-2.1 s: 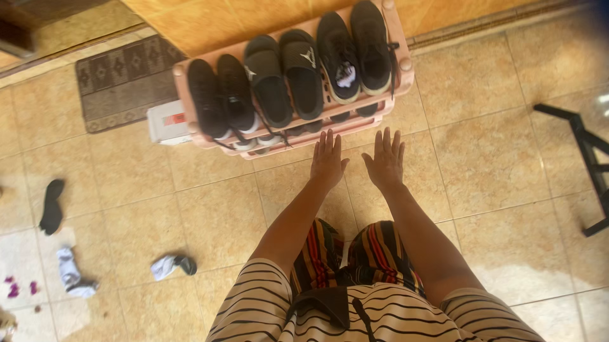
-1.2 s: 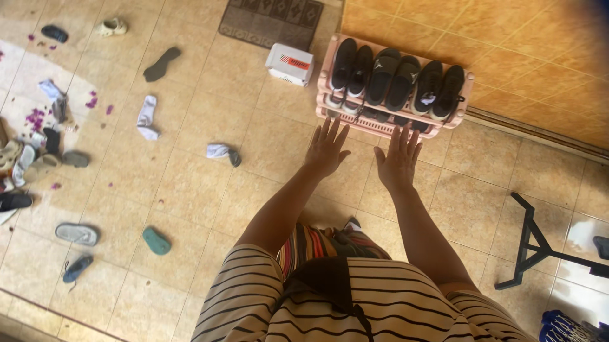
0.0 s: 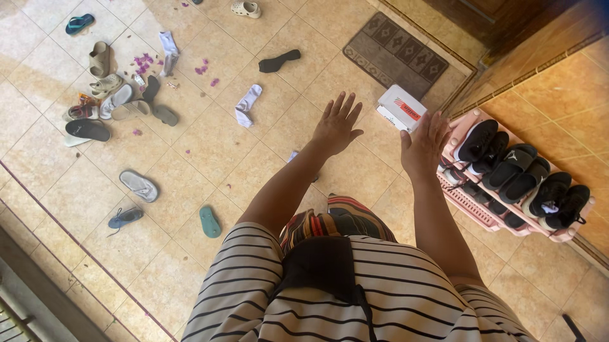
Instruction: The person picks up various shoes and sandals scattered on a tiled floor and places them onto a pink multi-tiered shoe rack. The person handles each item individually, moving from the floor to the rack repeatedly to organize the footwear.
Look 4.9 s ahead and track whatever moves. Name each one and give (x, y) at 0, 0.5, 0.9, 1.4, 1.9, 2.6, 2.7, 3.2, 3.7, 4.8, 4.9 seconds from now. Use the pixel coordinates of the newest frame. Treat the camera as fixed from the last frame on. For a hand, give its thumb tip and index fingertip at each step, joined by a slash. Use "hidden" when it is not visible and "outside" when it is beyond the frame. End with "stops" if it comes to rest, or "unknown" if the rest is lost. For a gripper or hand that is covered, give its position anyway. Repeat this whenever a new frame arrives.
left hand: (362, 132)/(359, 103) (285, 81)/(283, 53) (252, 67)/(252, 41) (221, 45)/(219, 17) (179, 25)/outside (143, 21)/outside (138, 22)/outside (90, 11)/outside (39, 13)/outside outside outside
right hand: (402, 133)/(429, 114) (328, 81)/(351, 64) (296, 74)/(319, 58) (259, 48)/(281, 32) (212, 36)/(235, 26) (164, 31)/(186, 21) (158, 30)/(181, 20) (103, 20)/(124, 12) (52, 26)/(70, 16) outside outside

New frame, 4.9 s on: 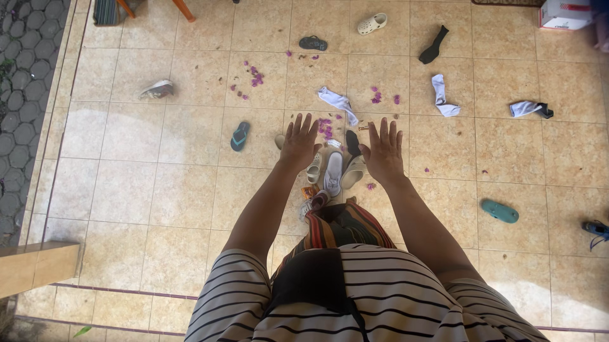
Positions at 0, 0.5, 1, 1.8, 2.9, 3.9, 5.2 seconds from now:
beige cross-strap sandal: (281, 142) (281, 142) (281, 142) (281, 142) (281, 142) (270, 143) (297, 136)
left hand: (320, 146)/(317, 121) (288, 144)/(283, 122) (242, 123)/(240, 102) (234, 128)/(232, 112) (255, 151)/(257, 143) (253, 139)/(255, 139) (250, 131)/(253, 127)
right hand: (360, 146)/(372, 123) (325, 138)/(332, 116) (274, 129)/(285, 111) (260, 133)/(268, 115) (271, 151)/(278, 140) (272, 136)/(284, 132) (307, 142)/(320, 135)

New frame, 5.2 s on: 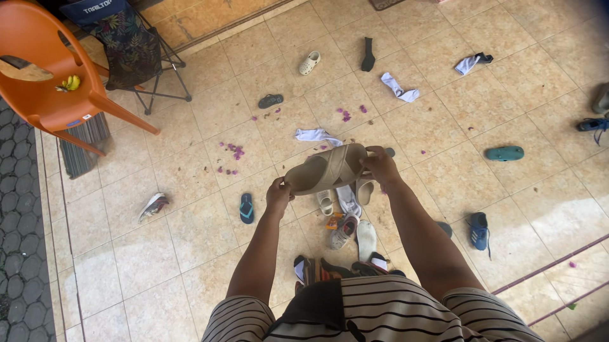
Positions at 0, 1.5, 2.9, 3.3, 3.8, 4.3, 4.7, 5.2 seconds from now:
beige cross-strap sandal: (326, 169) (442, 62) outside outside outside outside outside outside
left hand: (290, 182)/(288, 178) (405, 65)/(401, 62) outside outside outside outside outside outside
right hand: (362, 161)/(366, 150) (506, 41)/(506, 33) outside outside outside outside outside outside

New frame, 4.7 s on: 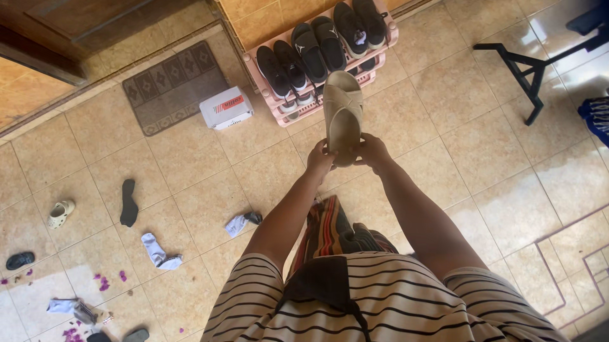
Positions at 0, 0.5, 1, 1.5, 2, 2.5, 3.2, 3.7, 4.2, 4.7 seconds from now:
beige cross-strap sandal: (344, 117) (337, 120) (329, 141) (325, 140) (322, 141) (321, 137) (319, 135) (319, 135) (319, 135) hidden
left hand: (336, 152)/(330, 140) (331, 148)/(328, 143) (329, 163)/(328, 161) (323, 159)/(323, 158) (318, 155)/(316, 151) (323, 154)/(318, 143) (321, 154)/(319, 144) (316, 156)/(312, 146) (324, 162)/(316, 149) (324, 150)/(309, 136)
right hand: (353, 148)/(354, 137) (350, 145)/(351, 133) (342, 157)/(342, 148) (335, 152)/(334, 144) (331, 152)/(332, 146) (326, 149)/(326, 137) (330, 147)/(325, 138) (330, 153)/(328, 140) (334, 154)/(334, 137) (335, 143)/(338, 122)

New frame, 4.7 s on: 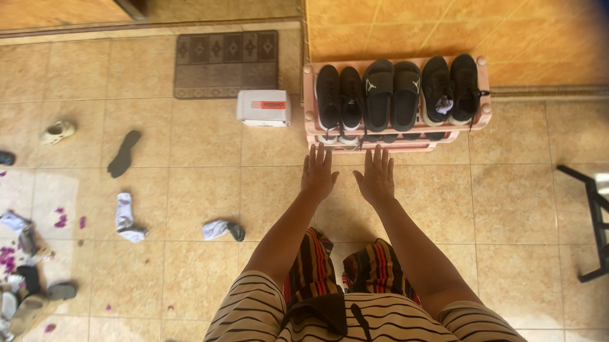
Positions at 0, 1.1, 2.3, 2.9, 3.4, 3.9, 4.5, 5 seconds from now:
left hand: (337, 174)/(329, 149) (259, 253)/(230, 227) (2, 317)/outside outside outside outside outside outside
right hand: (354, 172)/(370, 149) (272, 237)/(278, 201) outside outside outside outside outside outside

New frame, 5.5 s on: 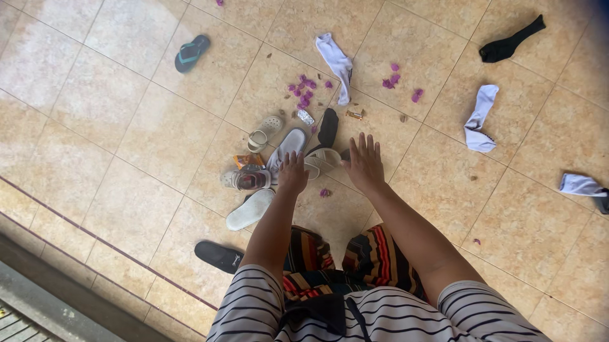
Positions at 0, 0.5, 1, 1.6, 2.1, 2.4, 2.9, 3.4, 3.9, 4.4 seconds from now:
beige cross-strap sandal: (321, 162) (311, 174) (316, 174) (339, 165) (373, 180) (415, 193) (552, 221) outside outside outside
left hand: (308, 172)/(300, 152) (309, 174)/(304, 173) (294, 179)/(281, 183) (306, 173)/(303, 170) (332, 187)/(331, 186) (364, 197)/(361, 192) (483, 208)/(478, 199) outside outside outside
right hand: (341, 162)/(353, 139) (338, 169)/(347, 148) (340, 169)/(348, 154) (372, 156)/(376, 147) (419, 177)/(422, 165) (487, 200)/(493, 184) outside outside outside outside

